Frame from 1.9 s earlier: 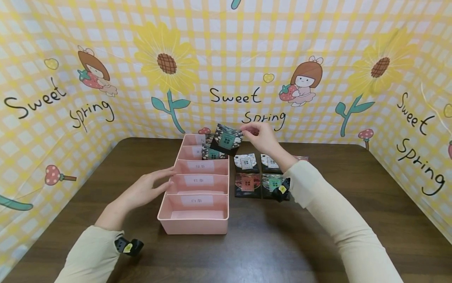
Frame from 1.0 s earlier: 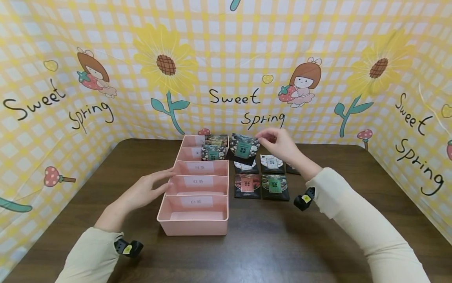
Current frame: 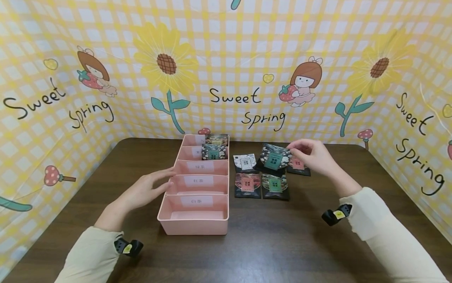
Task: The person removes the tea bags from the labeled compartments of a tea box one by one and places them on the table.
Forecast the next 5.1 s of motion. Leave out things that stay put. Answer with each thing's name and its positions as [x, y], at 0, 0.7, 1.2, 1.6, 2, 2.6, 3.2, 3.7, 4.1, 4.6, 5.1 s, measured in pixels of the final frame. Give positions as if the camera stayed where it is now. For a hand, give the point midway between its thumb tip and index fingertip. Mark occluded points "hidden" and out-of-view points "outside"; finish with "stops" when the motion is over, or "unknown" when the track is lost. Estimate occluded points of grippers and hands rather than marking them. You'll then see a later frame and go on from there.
black tea bag with teal label: [273, 160] [299, 172] [305, 185] stops
right hand: [279, 149] [307, 164] [311, 173] [305, 172] [301, 173] [300, 169] [280, 161] [259, 153] [244, 147] [234, 145] [223, 144]

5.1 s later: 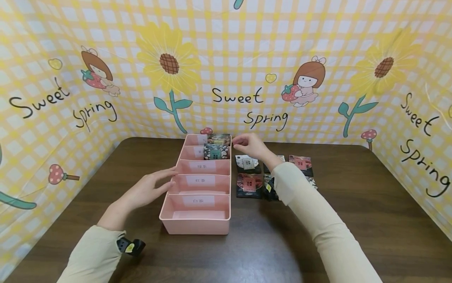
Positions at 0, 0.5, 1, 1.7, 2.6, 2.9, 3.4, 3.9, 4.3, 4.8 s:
black tea bag with teal label: [216, 152] [216, 152] [216, 152] [216, 151] [217, 143] [221, 142] [228, 142] [235, 148] [239, 150] [244, 157]
right hand: [225, 144] [219, 144] [218, 146] [218, 145] [222, 136] [227, 134] [235, 135] [240, 139] [245, 141] [251, 148]

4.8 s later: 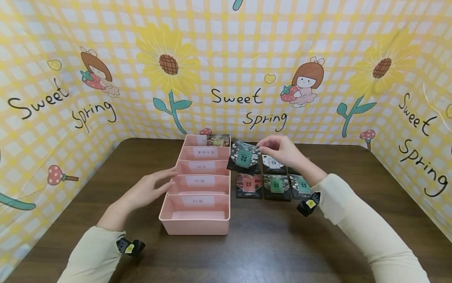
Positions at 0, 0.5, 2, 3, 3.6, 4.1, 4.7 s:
black tea bag with teal label: [244, 157] [248, 167] [250, 211] [249, 214] stops
right hand: [251, 148] [256, 156] [255, 195] [252, 198] [254, 194] [251, 174] [239, 150]

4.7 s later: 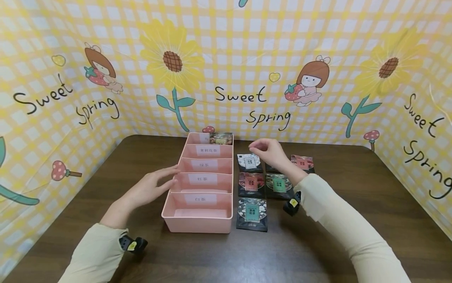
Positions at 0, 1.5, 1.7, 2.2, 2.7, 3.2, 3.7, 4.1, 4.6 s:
black tea bag with yellow label: [221, 139] [221, 139] [221, 139] [221, 139] [221, 139] [222, 138] [221, 134] [223, 129] [228, 130]
right hand: [242, 148] [224, 133] [223, 133] [222, 136] [222, 136] [223, 132] [224, 126] [227, 121] [233, 121]

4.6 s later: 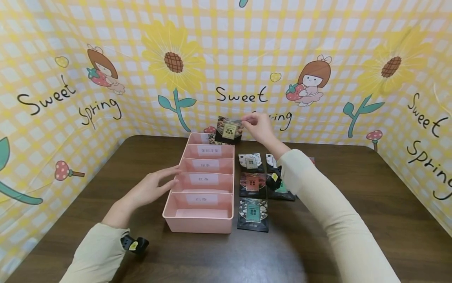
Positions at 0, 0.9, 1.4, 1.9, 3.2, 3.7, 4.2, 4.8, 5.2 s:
black tea bag with yellow label: [229, 130] [243, 140] [251, 151] [258, 162] [286, 199] [287, 211] [286, 214] stops
right hand: [234, 122] [248, 131] [256, 141] [264, 152] [291, 186] [291, 195] [287, 198] stops

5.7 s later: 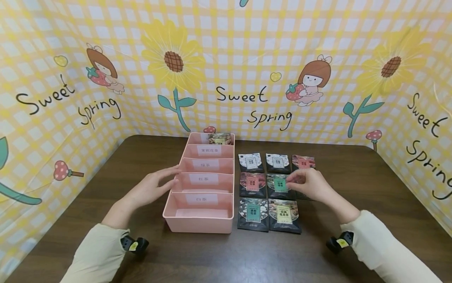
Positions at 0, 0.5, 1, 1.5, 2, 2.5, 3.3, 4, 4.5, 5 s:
black tea bag with yellow label: [221, 139] [221, 139] [221, 139] [221, 139] [219, 139] [218, 139] [220, 138] [223, 131] [226, 127] [235, 128]
right hand: [278, 182] [253, 157] [236, 142] [226, 137] [222, 134] [220, 138] [222, 136] [229, 126] [233, 122] [242, 123]

